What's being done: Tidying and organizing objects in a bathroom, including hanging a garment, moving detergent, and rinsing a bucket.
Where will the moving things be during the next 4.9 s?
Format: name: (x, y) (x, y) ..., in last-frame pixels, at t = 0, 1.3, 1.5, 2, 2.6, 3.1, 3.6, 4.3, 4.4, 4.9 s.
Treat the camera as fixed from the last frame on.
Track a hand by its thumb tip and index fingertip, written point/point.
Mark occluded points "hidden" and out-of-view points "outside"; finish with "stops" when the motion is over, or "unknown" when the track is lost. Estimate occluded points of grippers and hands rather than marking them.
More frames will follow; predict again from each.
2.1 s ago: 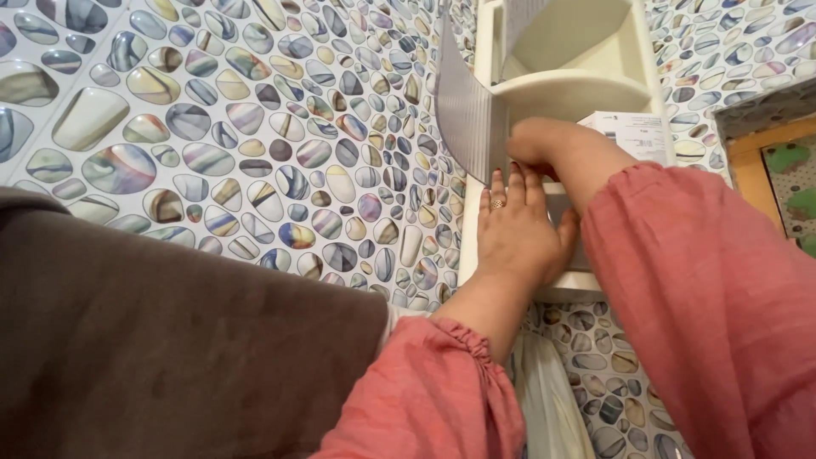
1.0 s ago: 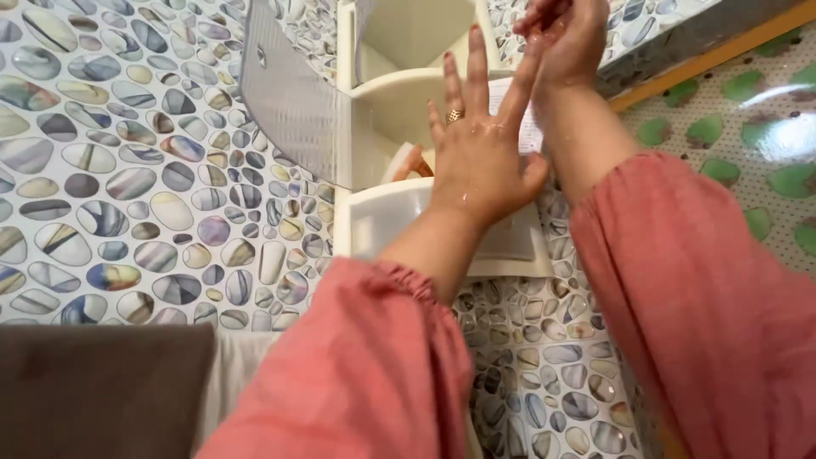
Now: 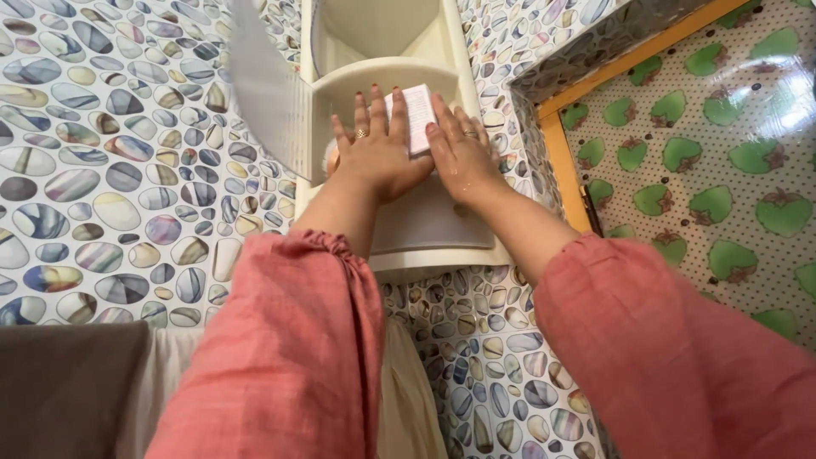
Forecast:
white printed cardboard box: (412, 120) (416, 117) (426, 124) (421, 136) stops
translucent ribbed cabinet door: (270, 96) (397, 109) (398, 114) (395, 125) (389, 125) (391, 125) (394, 121) (393, 117) (390, 116) (387, 123)
left hand: (438, 152)/(394, 88) (434, 199)/(430, 129) (445, 200)/(439, 139) (451, 195)/(444, 159) (447, 200)/(434, 147) (439, 216)/(420, 158) (452, 206)/(435, 142) (459, 204)/(433, 147) (460, 203)/(434, 146) (453, 209)/(427, 154)
right hand: (430, 131)/(439, 94) (444, 150)/(463, 128) (462, 166)/(498, 131) (465, 175)/(460, 160) (468, 179)/(466, 153) (480, 186)/(480, 153) (469, 192)/(476, 148) (460, 163)/(473, 133) (462, 151)/(474, 125) (450, 154)/(456, 147)

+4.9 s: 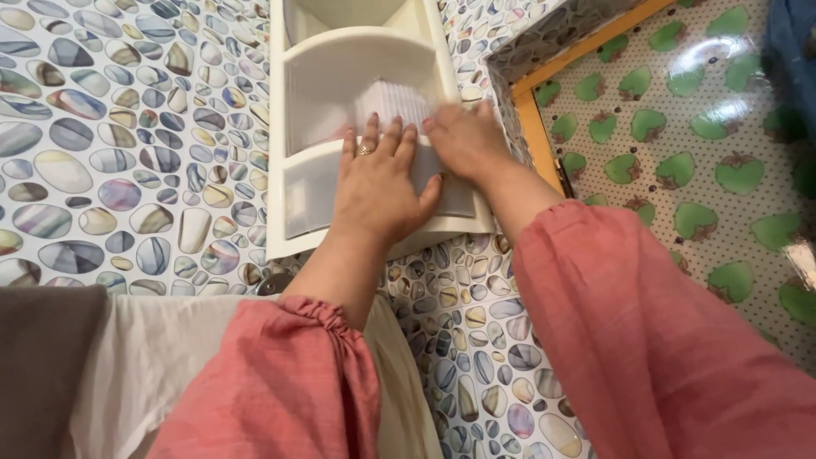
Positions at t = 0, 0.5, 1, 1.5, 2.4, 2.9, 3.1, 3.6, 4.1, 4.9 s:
left hand: (435, 180)/(407, 123) (439, 184)/(410, 124) (420, 178)/(390, 124) (492, 146)/(452, 90) outside unknown
right hand: (429, 127)/(434, 122) (435, 133)/(440, 111) (451, 129)/(453, 106) (506, 94)/(506, 86) outside unknown

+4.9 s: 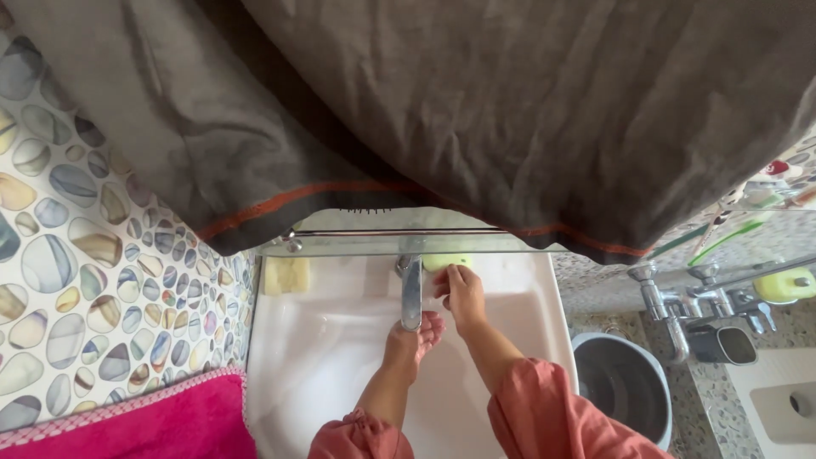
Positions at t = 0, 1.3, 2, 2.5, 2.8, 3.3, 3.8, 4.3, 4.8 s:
left hand: (417, 313)/(433, 315) (385, 311)/(397, 294) (399, 310)/(416, 307) (382, 310)/(399, 310) (376, 319)/(393, 300) (383, 321)/(400, 310) (392, 313)/(403, 306) (417, 307)/(434, 299) (318, 345)/(330, 331)
right hand: (451, 269)/(440, 282) (392, 294)/(395, 304) (406, 319)/(402, 321) (389, 315)/(393, 328) (380, 314)/(372, 304) (417, 321)/(404, 318) (426, 314)/(412, 311) (469, 307)/(459, 299) (406, 299)/(387, 293)

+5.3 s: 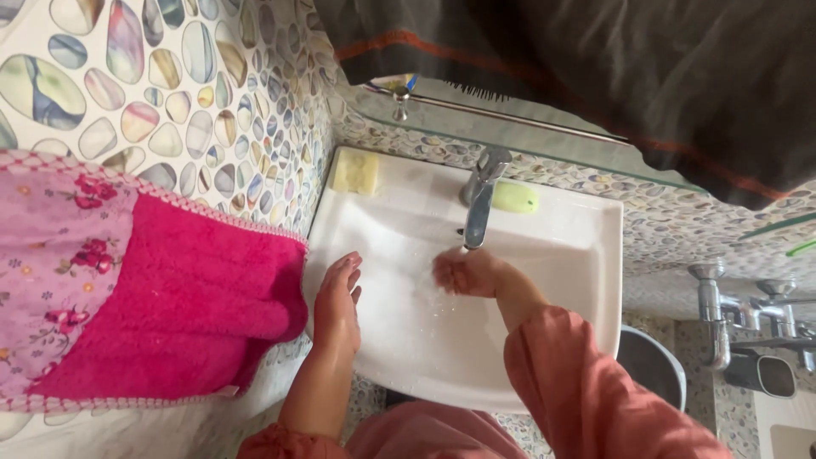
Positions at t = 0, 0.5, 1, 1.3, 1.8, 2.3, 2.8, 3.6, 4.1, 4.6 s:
chrome faucet lever: (493, 158) (493, 158) (493, 158) (493, 158) (493, 158) (490, 175) (492, 167) stops
left hand: (346, 264)/(353, 254) (378, 268)/(389, 261) (415, 253)/(426, 247) (429, 239)/(448, 230) (472, 252)/(484, 262) (465, 249)/(470, 254) (453, 241)/(465, 243) (493, 221)/(496, 203) (468, 251)/(491, 241) (565, 220)/(532, 238)
right hand: (440, 260)/(435, 273) (462, 268)/(470, 284) (491, 257)/(481, 265) (452, 229)/(446, 234) (450, 262)/(445, 252) (496, 212)/(494, 164) (495, 230)/(484, 226) (528, 206)/(508, 195) (488, 249)/(451, 212) (472, 229)/(472, 207)

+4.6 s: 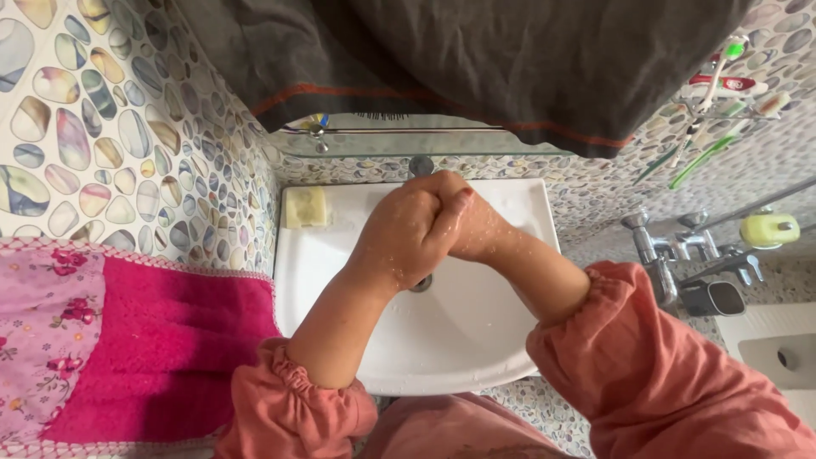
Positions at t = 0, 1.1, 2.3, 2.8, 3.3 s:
left hand: (469, 200)/(454, 222) (406, 280)/(413, 267) (399, 290)/(397, 261) (421, 322)/(393, 278) outside
right hand: (413, 229)/(409, 211) (444, 283)/(446, 273) (444, 278)/(446, 268) (477, 286)/(472, 270) (478, 425)/(464, 418)

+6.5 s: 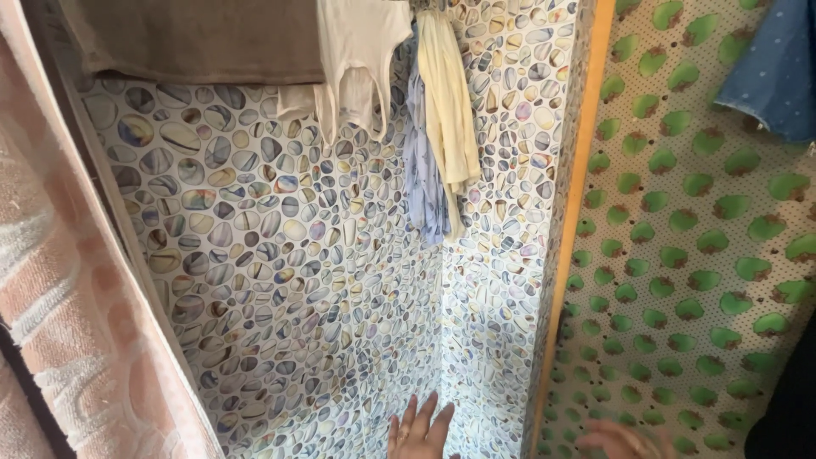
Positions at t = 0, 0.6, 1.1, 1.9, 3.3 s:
left hand: (456, 452)/(448, 405) (448, 312)/(450, 256) (450, 326)/(451, 273) (454, 341)/(456, 282) (402, 354)/(399, 305)
right hand: (590, 455)/(594, 438) (593, 311)/(591, 291) (604, 353)/(594, 341) (588, 366)/(581, 338) (527, 359)/(524, 349)

